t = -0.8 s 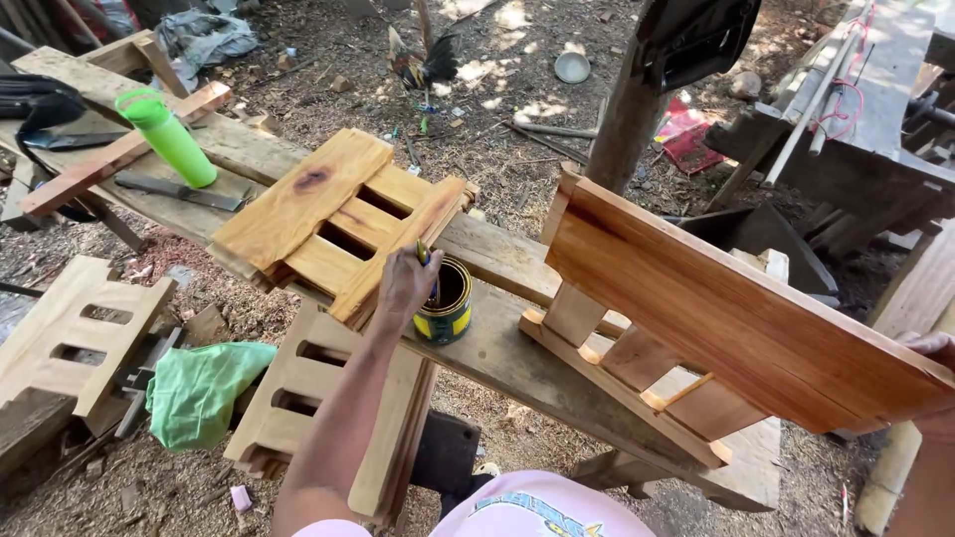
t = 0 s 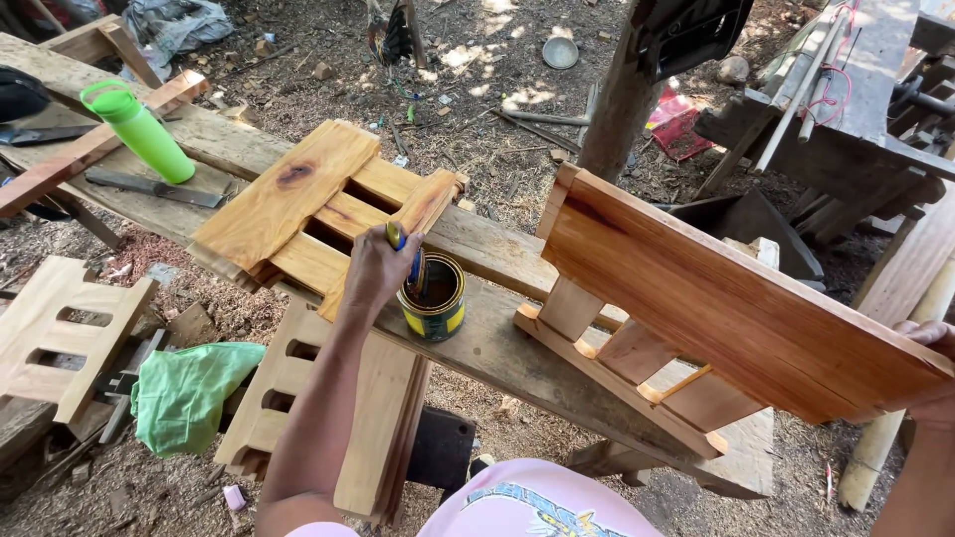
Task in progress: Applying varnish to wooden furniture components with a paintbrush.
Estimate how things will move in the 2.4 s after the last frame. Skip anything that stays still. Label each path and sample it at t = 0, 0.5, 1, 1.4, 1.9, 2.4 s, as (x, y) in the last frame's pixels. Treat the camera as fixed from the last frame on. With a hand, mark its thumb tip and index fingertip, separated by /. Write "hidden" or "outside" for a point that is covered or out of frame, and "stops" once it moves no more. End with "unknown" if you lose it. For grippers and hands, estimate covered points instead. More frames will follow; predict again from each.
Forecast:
blue and yellow paintbrush: (407, 257) (407, 254) (406, 252) (405, 257) (389, 265) (386, 275)
reddish slatted wooden panel: (713, 321) (712, 321) (711, 320) (707, 318) (685, 320) (692, 322)
left hand: (420, 232)/(406, 251) (417, 230)/(403, 243) (417, 230)/(400, 243) (417, 233)/(401, 248) (395, 240)/(388, 258) (377, 251)/(375, 265)

